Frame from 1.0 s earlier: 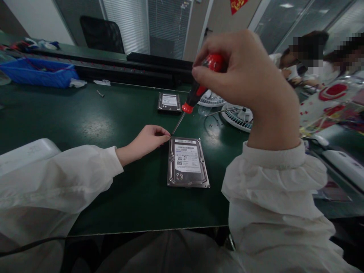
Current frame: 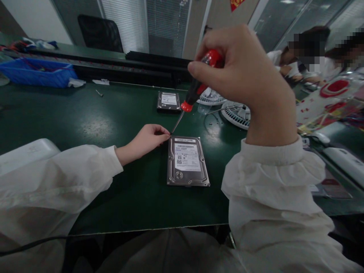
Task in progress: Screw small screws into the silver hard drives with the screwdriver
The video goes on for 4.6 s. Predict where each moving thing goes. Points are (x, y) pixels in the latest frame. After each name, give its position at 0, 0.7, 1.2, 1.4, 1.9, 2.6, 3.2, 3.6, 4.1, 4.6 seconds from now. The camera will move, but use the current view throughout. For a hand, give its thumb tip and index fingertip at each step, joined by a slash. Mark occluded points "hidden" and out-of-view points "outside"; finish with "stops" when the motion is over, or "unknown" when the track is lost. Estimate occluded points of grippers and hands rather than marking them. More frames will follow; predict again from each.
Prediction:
right hand: (195, 68)/(191, 71) (192, 67)/(190, 69) (193, 67)/(192, 72) (191, 70)/(194, 70) (186, 66)/(197, 69) (187, 72)/(195, 70) (190, 69)/(202, 77) (194, 73)/(195, 74) (197, 73)/(191, 70) (192, 73)/(199, 75)

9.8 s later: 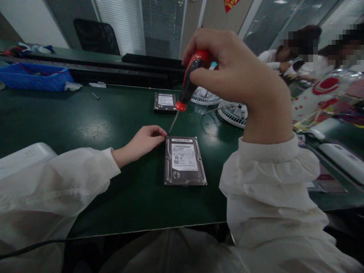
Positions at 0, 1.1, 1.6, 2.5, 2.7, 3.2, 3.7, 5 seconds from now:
right hand: (195, 74)/(183, 71) (177, 69)/(192, 77) (172, 67)/(199, 72) (182, 72)/(187, 72) (181, 64)/(185, 64) (193, 64)/(183, 60) (187, 68)/(188, 68) (186, 64)/(198, 73)

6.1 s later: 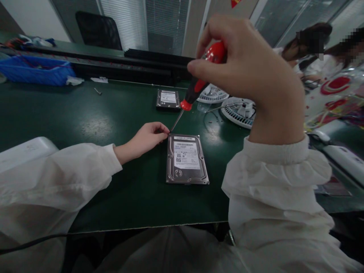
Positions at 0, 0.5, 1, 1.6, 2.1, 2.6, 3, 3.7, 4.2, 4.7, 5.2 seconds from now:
right hand: (192, 64)/(196, 62) (199, 69)/(195, 61) (190, 62)/(196, 74) (192, 61)/(187, 62) (196, 71)/(186, 62) (187, 61)/(196, 67) (194, 59)/(204, 64) (195, 60)/(201, 53) (199, 71)/(197, 56) (192, 60)/(198, 60) (194, 70)/(198, 56)

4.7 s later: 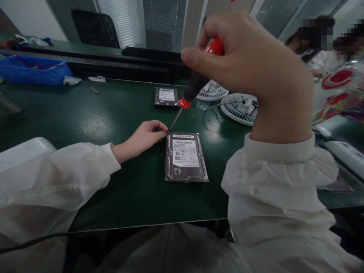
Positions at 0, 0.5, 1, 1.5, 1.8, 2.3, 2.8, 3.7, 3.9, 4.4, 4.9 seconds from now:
right hand: (188, 55)/(195, 55) (190, 65)/(195, 51) (196, 66)/(193, 56) (192, 63)/(199, 61) (194, 69)/(194, 58) (188, 57)/(191, 55) (194, 60)/(195, 46) (197, 65)/(195, 46) (199, 71)/(198, 52) (196, 74)/(190, 47) (190, 64)/(194, 55)

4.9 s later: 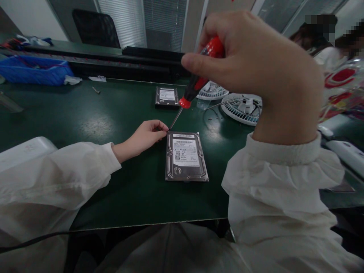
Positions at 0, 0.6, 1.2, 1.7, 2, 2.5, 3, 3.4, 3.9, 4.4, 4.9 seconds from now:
right hand: (190, 63)/(194, 54) (195, 70)/(191, 56) (196, 67)/(197, 58) (200, 73)/(198, 48) (202, 76)/(200, 47) (195, 73)/(195, 50) (199, 76)/(200, 49) (193, 72)/(195, 45) (201, 71)/(195, 55) (190, 65)/(195, 59) (191, 62)/(197, 56)

